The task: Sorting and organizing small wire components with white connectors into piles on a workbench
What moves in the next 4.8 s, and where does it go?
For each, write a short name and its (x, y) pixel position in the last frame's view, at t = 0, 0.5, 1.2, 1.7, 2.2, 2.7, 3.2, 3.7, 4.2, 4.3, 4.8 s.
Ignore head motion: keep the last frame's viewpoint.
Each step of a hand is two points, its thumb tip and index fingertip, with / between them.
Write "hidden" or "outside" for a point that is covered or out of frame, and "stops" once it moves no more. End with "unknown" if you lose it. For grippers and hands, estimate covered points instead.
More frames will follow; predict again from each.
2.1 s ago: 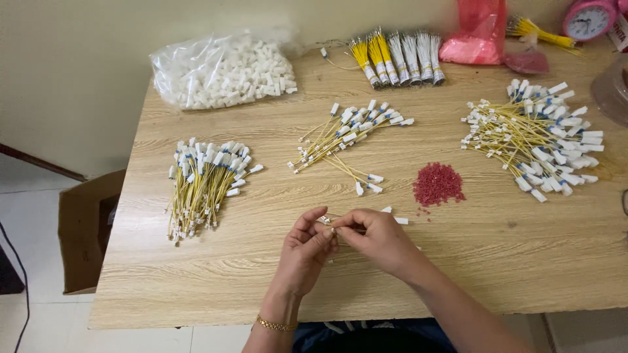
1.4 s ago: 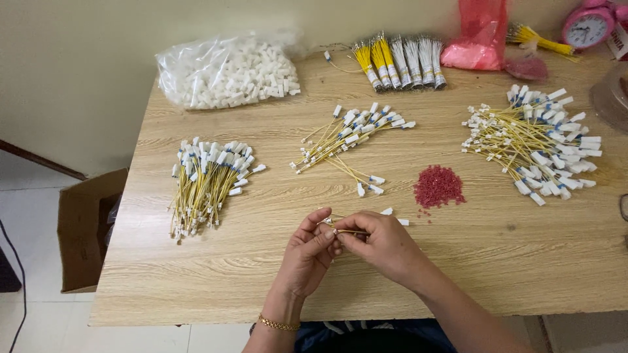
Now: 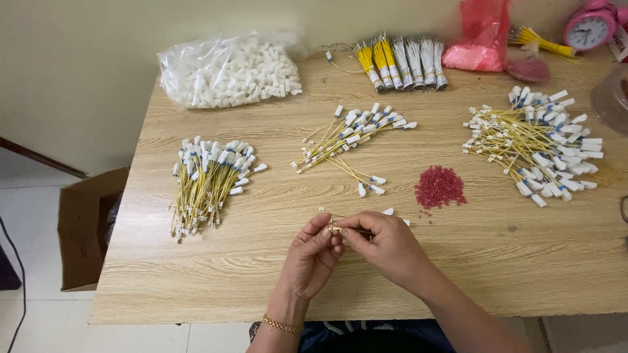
yellow wire with white connectors: (360, 232) (373, 238) (373, 238) (373, 238) (373, 238) (373, 238) (373, 238) (373, 238) (373, 238) (373, 238) hidden
yellow wire with white connectors: hidden hidden (326, 149) (334, 180) (348, 202) (348, 203) (350, 206) (335, 214) (346, 215) (348, 215) (352, 222)
left hand: (330, 233)/(328, 218) (303, 214)/(304, 204) (296, 172)/(294, 171) (300, 206)/(301, 207) (311, 221)/(310, 217) (316, 224)/(315, 220) (320, 227)/(320, 224) (302, 224)/(302, 220) (317, 224)/(317, 221) (319, 224)/(320, 221) (332, 225)/(334, 221)
right hand: (345, 232)/(337, 228) (427, 226)/(423, 215) (429, 225)/(432, 220) (435, 223)/(438, 221) (420, 219)/(425, 216) (419, 216)/(421, 220) (426, 213)/(426, 213) (380, 198)/(378, 197) (373, 192)/(379, 195) (375, 190)/(381, 195) (365, 225)/(361, 218)

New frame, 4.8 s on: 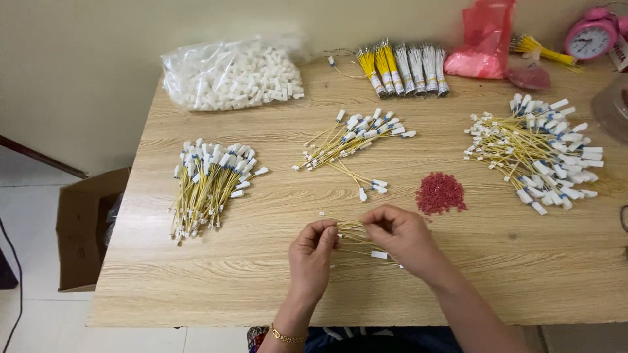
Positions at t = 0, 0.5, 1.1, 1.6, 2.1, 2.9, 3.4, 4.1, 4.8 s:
yellow wire with white connectors: (353, 227) (349, 232) (358, 235) (359, 235) (359, 235) (356, 225) (366, 214) (366, 214) hidden
left hand: (333, 230)/(335, 225) (333, 234)/(326, 223) (337, 237)/(331, 225) (334, 238)/(327, 221) (338, 238)/(333, 225) (320, 225)/(319, 219) (287, 264)/(292, 241) (341, 216)/(348, 210) (313, 159)/(309, 157)
right hand: (366, 229)/(362, 223) (345, 233)/(342, 228) (344, 235)/(345, 235) (347, 235)/(338, 235) (346, 236)/(337, 236) (391, 224)/(383, 212) (438, 227)/(436, 222) (435, 230)/(437, 230) (418, 224)/(416, 216)

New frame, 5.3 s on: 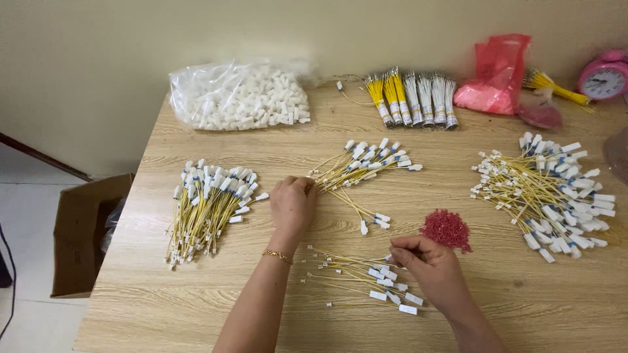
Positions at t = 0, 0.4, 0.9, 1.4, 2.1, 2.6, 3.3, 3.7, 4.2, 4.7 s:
yellow wire with white connectors: (341, 172) (335, 180) (346, 258) (352, 267) (356, 272) (356, 273) (352, 275) (354, 274) (353, 268) (339, 260)
left hand: (316, 188)/(312, 185) (304, 194)/(302, 191) (325, 250)/(323, 253) (330, 262)/(324, 256) (338, 267)/(331, 251) (342, 269)/(335, 251) (342, 273)/(335, 256) (339, 273)/(333, 254) (343, 270)/(340, 255) (314, 214)/(315, 211)
right hand: (395, 254)/(392, 244) (373, 240)/(371, 235) (343, 261)/(339, 257) (341, 270)/(335, 264) (344, 275)/(343, 270) (348, 277)/(348, 274) (346, 279)/(349, 282) (344, 280)/(346, 279) (350, 272)/(339, 270) (351, 262)/(348, 258)

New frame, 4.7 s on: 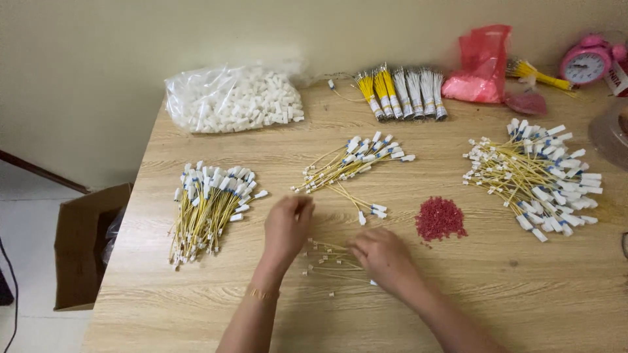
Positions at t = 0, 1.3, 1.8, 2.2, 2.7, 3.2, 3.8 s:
yellow wire with white connectors: hidden hidden (338, 169) (341, 168) (340, 189) (355, 247) (364, 251)
left hand: (312, 204)/(313, 202) (318, 189)/(317, 184) (314, 189)/(313, 189) (319, 187)/(315, 186) (312, 212)/(310, 207) (329, 244)/(327, 236) (335, 250)/(335, 243)
right hand: (350, 249)/(348, 246) (422, 244)/(424, 242) (421, 241)/(425, 243) (421, 243)/(424, 246) (431, 245)/(433, 241) (418, 245)/(421, 246) (408, 243)/(405, 242)

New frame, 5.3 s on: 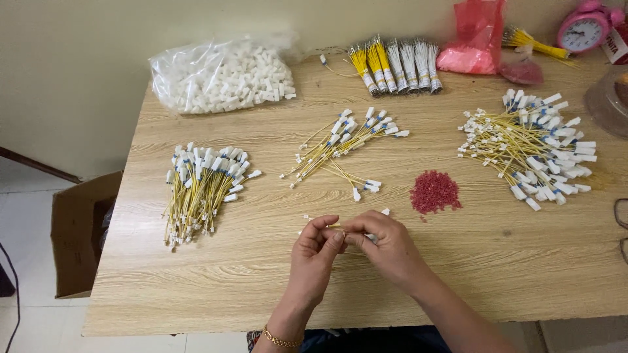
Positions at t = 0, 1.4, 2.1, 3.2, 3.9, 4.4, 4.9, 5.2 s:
yellow wire with white connectors: hidden hidden (329, 140) (325, 169) (348, 205) (357, 223) (350, 226) (351, 229)
left hand: (340, 234)/(336, 221) (331, 225)/(334, 222) (302, 142)/(300, 143) (288, 194)/(285, 183) (310, 226)/(310, 218) (332, 229)/(332, 224) (327, 228)/(328, 226) (325, 224)/(323, 223)
right hand: (346, 236)/(342, 227) (345, 231)/(337, 225) (459, 222)/(456, 215) (423, 221)/(425, 219) (423, 221)/(423, 218) (421, 215)/(421, 219) (365, 236)/(363, 226) (343, 231)/(342, 224)

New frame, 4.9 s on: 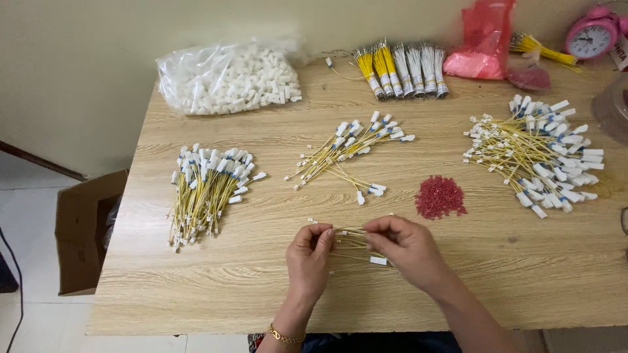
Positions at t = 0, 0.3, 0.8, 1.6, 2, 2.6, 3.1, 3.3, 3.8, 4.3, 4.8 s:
yellow wire with white connectors: hidden hidden hidden hidden hidden hidden hidden (350, 148) (351, 154) (340, 226) (323, 221)
left hand: (330, 232)/(331, 230) (328, 228)/(326, 226) (334, 234)/(326, 224) (337, 235)/(329, 220) (340, 233)/(336, 222) (319, 218)/(316, 219) (344, 157)/(341, 155) (344, 158)/(338, 155) (324, 162)/(321, 160) (318, 207)/(316, 204) (306, 203)/(305, 199)
right hand: (368, 241)/(366, 230) (347, 235)/(345, 228) (342, 237)/(337, 234) (348, 238)/(344, 235) (348, 237)/(339, 237) (362, 227)/(357, 224) (454, 220)/(447, 211) (451, 221)/(448, 213) (444, 225)/(437, 221) (440, 227)/(438, 223) (438, 224)/(440, 227)

